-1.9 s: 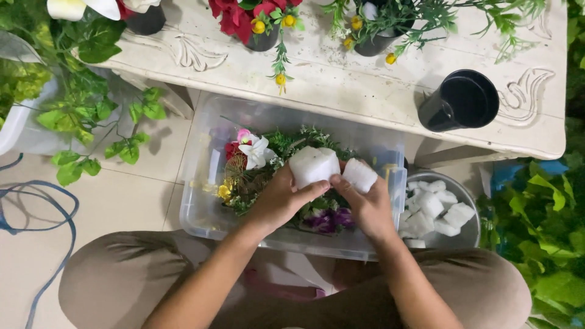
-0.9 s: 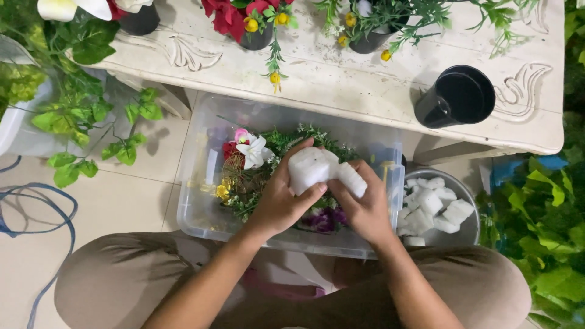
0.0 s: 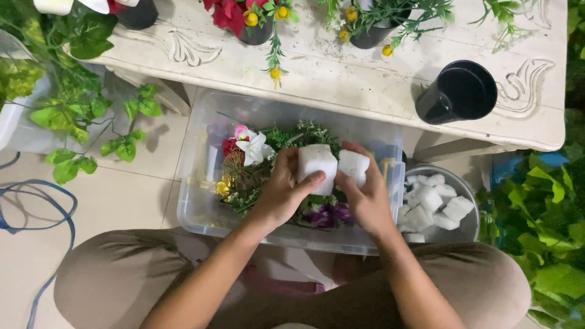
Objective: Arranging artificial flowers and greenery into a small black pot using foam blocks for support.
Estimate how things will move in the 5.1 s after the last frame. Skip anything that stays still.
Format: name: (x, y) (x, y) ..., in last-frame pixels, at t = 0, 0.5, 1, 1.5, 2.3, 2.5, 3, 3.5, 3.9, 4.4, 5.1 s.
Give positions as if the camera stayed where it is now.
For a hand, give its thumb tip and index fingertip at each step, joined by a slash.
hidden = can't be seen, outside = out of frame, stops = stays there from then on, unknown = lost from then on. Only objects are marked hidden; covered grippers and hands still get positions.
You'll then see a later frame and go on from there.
large white foam block: (316, 167) (310, 156) (309, 156) (316, 161) (329, 169) (331, 173) (330, 172) (329, 166) (335, 169) (371, 149) (478, 145)
small white foam piece: (353, 167) (337, 170) (331, 173) (326, 180) (331, 191) (331, 195) (328, 195) (327, 186) (333, 188) (364, 170) hidden
left hand: (325, 174)/(309, 152) (326, 168)/(303, 145) (327, 173)/(302, 143) (335, 194)/(311, 144) (337, 206)/(330, 148) (335, 204)/(329, 152) (334, 197)/(332, 156) (330, 189)/(330, 147) (333, 189)/(333, 152) (356, 171)/(356, 133) (435, 152)/(408, 91)
right hand: (337, 172)/(341, 147) (340, 168)/(351, 152) (334, 171)/(341, 149) (321, 190)/(333, 153) (323, 205)/(335, 151) (321, 205)/(332, 157) (322, 197)/(335, 160) (313, 200)/(334, 148) (320, 202)/(341, 154) (346, 179)/(390, 120) (481, 141)/(489, 124)

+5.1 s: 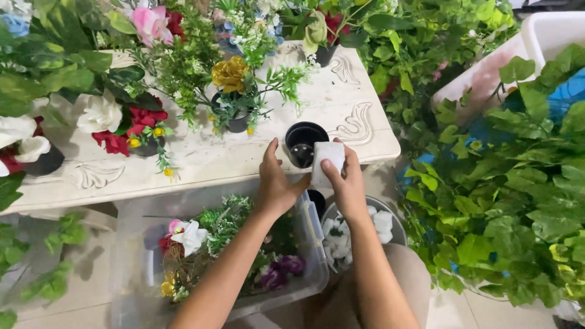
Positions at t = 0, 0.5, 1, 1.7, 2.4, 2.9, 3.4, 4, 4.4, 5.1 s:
large white foam block: (328, 162) (322, 173) (257, 210) (234, 225) (242, 214) (221, 221) (224, 227) (224, 234) (229, 226) (229, 229)
small black plastic pot: (305, 144) (284, 162) (224, 211) (222, 231) (228, 224) (211, 227) (216, 229) (222, 232) (224, 228) (231, 231)
left hand: (309, 176)/(275, 141) (301, 177)/(271, 146) (243, 229)/(208, 191) (246, 244)/(211, 208) (251, 263)/(217, 200) (230, 239)/(206, 200) (232, 244)/(214, 204) (227, 238)/(222, 211) (226, 236)/(220, 203) (232, 236)/(225, 206)
right hand: (321, 160)/(334, 145) (320, 173)/(325, 156) (255, 241)/(267, 189) (222, 252)/(237, 200) (226, 235)/(250, 194) (233, 221)/(227, 204) (237, 228)/(238, 216) (243, 233)/(245, 219) (250, 220)/(243, 207) (243, 225)/(244, 213)

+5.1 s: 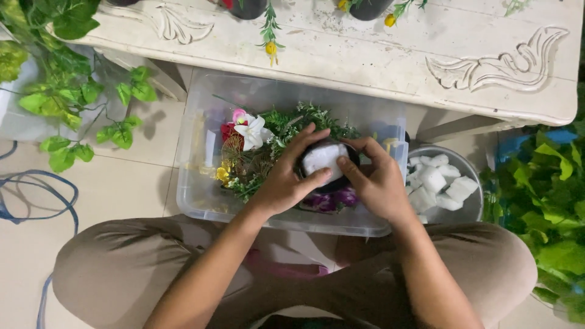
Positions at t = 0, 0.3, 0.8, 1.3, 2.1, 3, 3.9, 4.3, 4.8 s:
large white foam block: (324, 162) (323, 161) (325, 163) (321, 161) (320, 162) (320, 159) (334, 155) (347, 127) (361, 78)
small black plastic pot: (327, 165) (327, 165) (329, 166) (326, 163) (324, 163) (325, 162) (340, 157) (358, 127) (374, 78)
left hand: (332, 173)/(330, 133) (331, 170)/(330, 137) (318, 154)/(330, 136) (319, 153)/(328, 135) (320, 156)/(330, 137) (311, 156)/(320, 130) (327, 155)/(334, 131) (337, 149)/(326, 121) (366, 138)/(338, 82)
right hand: (340, 162)/(342, 147) (332, 165)/(335, 142) (342, 156)/(336, 143) (334, 156)/(335, 147) (335, 156)/(334, 148) (338, 159)/(334, 146) (359, 156)/(356, 145) (384, 131)/(380, 128) (395, 113)/(400, 85)

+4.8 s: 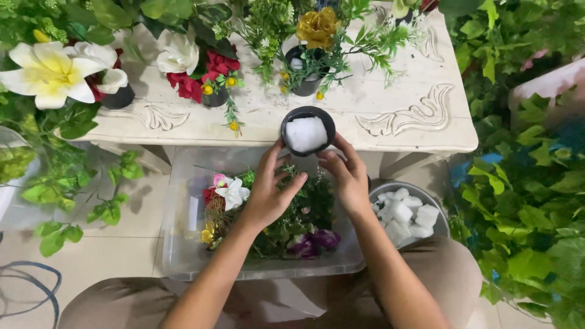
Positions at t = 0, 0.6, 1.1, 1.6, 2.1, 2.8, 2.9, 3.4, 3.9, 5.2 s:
large white foam block: (305, 133) (298, 123) stops
small black plastic pot: (307, 133) (293, 133) stops
purple artificial flower: (325, 239) (325, 239) (325, 239) (325, 239) (325, 239) (312, 241) (311, 241) (301, 224) (283, 215) (263, 200)
left hand: (307, 175)/(284, 138) (307, 169)/(277, 130) (292, 186)/(273, 156) (271, 226)/(274, 210) (272, 231)/(269, 205) (271, 221)/(272, 203) (271, 220)/(274, 203) (287, 209)/(286, 206) (288, 209)/(287, 206) (269, 192)/(266, 196)
right hand: (330, 154)/(332, 134) (316, 158)/(326, 130) (303, 190)/(312, 163) (318, 239)/(320, 224) (310, 249)/(314, 246) (313, 252)/(319, 242) (309, 252)/(316, 241) (308, 223)/(309, 219) (315, 217)/(308, 216) (313, 232)/(318, 233)

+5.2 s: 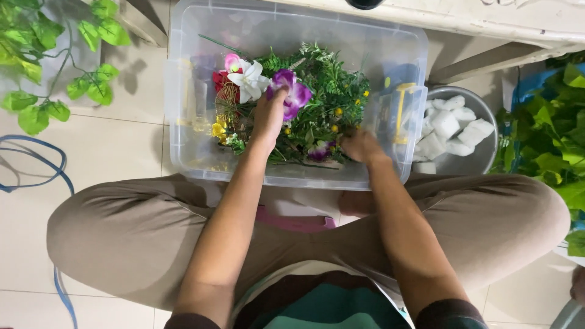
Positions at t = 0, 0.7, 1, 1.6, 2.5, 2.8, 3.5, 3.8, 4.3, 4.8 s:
purple artificial flower: (288, 93) (304, 90) (300, 91) (300, 91) (339, 97) (339, 97) (348, 102) (351, 103) (339, 107) (363, 113)
purple artificial flower sprig: (320, 151) (327, 154) (332, 146) (383, 102) (335, 132) (332, 137) (331, 140) (333, 141) (353, 185) (353, 185)
left hand: (296, 83)/(290, 88) (295, 90)/(301, 97) (292, 95)/(299, 99) (298, 99)/(307, 99) (273, 100)/(271, 90) (290, 111)/(282, 100) (294, 112)/(288, 105) (294, 101)/(285, 93) (298, 103)/(286, 89) (294, 121)/(304, 105)
right hand: (342, 138)/(347, 140) (318, 157)/(326, 147) (325, 134)/(332, 133) (383, 91)/(384, 89) (339, 107)/(339, 104) (348, 104)/(339, 97) (335, 141)/(335, 121) (339, 127)/(343, 114) (355, 114)/(352, 101) (330, 129)/(324, 117)

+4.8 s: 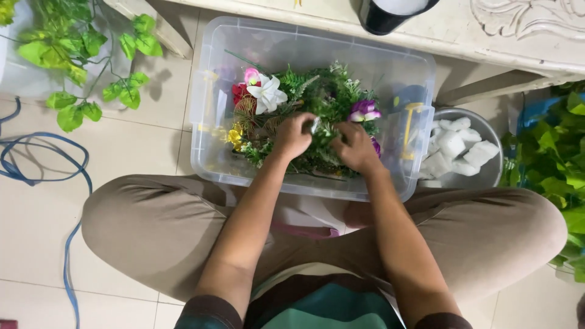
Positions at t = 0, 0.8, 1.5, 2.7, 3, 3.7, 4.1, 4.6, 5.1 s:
green sprig with pale spikes: (320, 105) (308, 88) (342, 91) (353, 95) (353, 95) hidden hidden hidden hidden
green sprig with white blossoms: hidden hidden hidden (309, 140) (312, 108) (365, 83) (383, 78) (408, 46) (472, 35)
left hand: (304, 132)/(314, 119) (298, 94)/(313, 85) (330, 102)/(338, 96) (309, 120)/(304, 118) (311, 105)/(311, 101) (305, 91)/(305, 91) (307, 129)/(307, 129) (345, 89)/(347, 97) (393, 36)/(347, 2)
right hand: (337, 141)/(333, 129) (327, 141)/(332, 124) (360, 108)/(374, 99) (357, 125)/(346, 118) (325, 142)/(327, 124) (338, 124)/(335, 128) (343, 124)/(345, 127) (358, 108)/(375, 102) (402, 95)/(407, 89)

